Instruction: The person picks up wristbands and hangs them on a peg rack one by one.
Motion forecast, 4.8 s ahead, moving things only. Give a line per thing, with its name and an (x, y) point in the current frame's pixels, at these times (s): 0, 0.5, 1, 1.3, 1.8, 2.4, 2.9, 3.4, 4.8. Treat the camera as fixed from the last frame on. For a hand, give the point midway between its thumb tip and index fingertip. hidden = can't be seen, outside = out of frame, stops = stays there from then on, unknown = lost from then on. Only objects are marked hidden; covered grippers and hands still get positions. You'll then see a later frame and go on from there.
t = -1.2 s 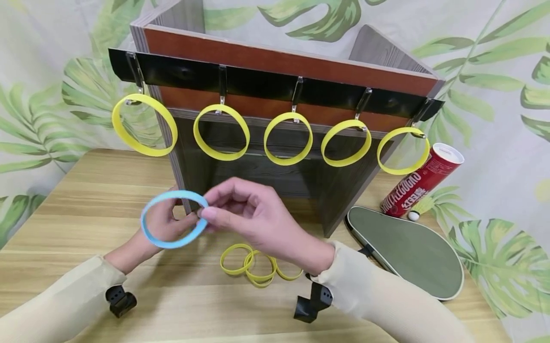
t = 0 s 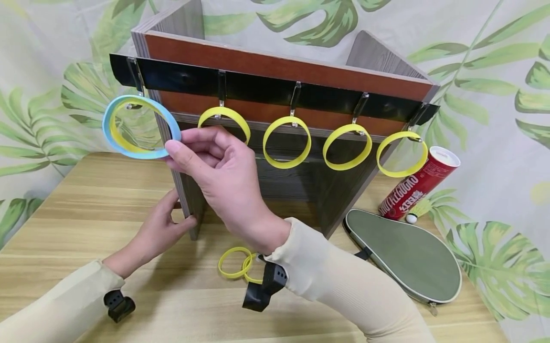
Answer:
yellow wristband: (235, 262) (235, 262) (235, 262) (235, 262) (235, 262) (235, 262) (234, 262) (238, 254) (220, 147)
right hand: (167, 146) (164, 156) (166, 173) (178, 201) (216, 226) (235, 249) (234, 250) (238, 240) (238, 159)

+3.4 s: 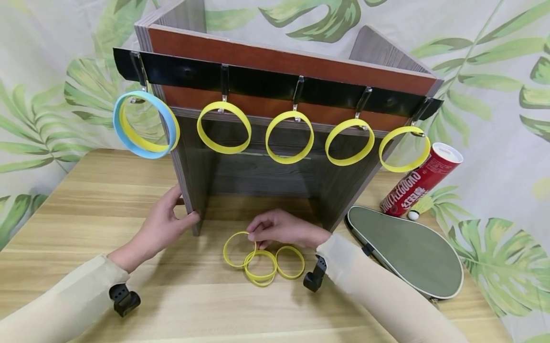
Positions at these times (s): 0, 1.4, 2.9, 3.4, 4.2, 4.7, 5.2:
yellow wristband: (240, 250) (223, 142) (218, 135) (222, 132) stops
right hand: (240, 236) (241, 154) (232, 157) (230, 190) (254, 243) (257, 252) (257, 249)

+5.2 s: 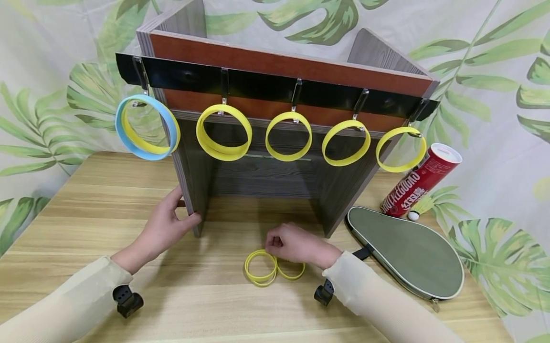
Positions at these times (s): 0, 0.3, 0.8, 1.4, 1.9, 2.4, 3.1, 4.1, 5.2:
yellow wristband: (261, 265) (263, 259) (263, 258) (263, 254) (253, 233) (269, 184) (293, 134) (285, 140) (288, 139)
right hand: (258, 250) (258, 245) (258, 241) (260, 239) (257, 218) (281, 178) (305, 141) (293, 154) (278, 221)

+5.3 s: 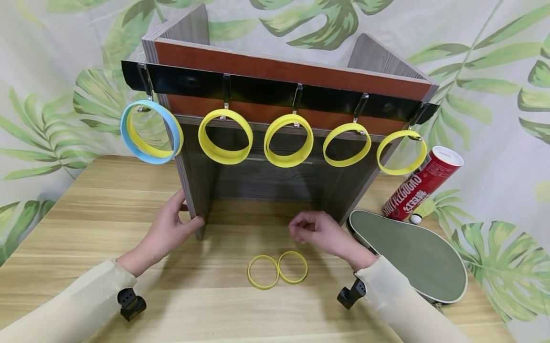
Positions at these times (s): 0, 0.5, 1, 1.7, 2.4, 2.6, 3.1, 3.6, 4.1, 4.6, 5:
yellow wristband: (293, 267) (293, 267) (294, 266) (295, 267) (291, 246) (293, 238) (318, 202) (349, 156) (349, 143) (345, 149) (346, 148)
right hand: (282, 231) (285, 252) (287, 252) (287, 253) (290, 234) (293, 226) (325, 195) (357, 156) (356, 150) (348, 158) (334, 169)

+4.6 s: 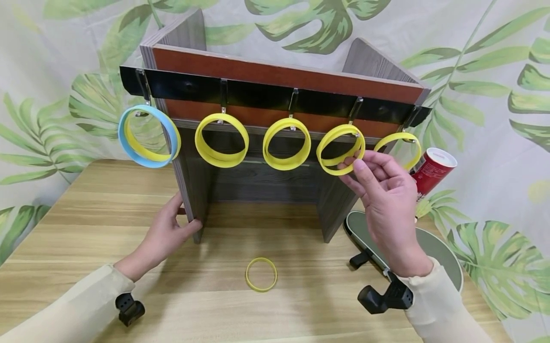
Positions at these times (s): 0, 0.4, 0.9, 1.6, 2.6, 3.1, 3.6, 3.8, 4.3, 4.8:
yellow wristband: (261, 274) (261, 274) (261, 274) (261, 274) (265, 273) (267, 264) (295, 235) (309, 227) (362, 194) (403, 155)
right hand: (344, 160) (331, 171) (280, 218) (258, 263) (262, 259) (265, 251) (296, 223) (313, 217) (370, 189) (408, 155)

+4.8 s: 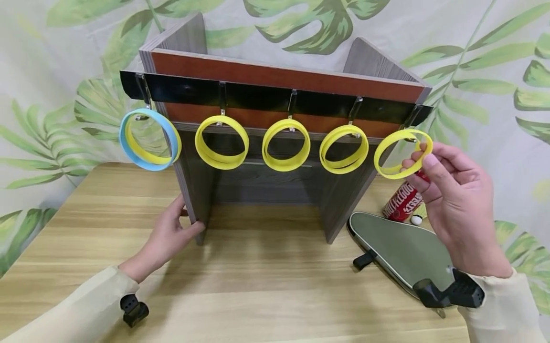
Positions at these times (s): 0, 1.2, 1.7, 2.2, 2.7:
left hand: (194, 206) (194, 207) (195, 208) (193, 230) (234, 275)
right hand: (410, 154) (391, 167) (371, 189) (318, 221) (280, 265)

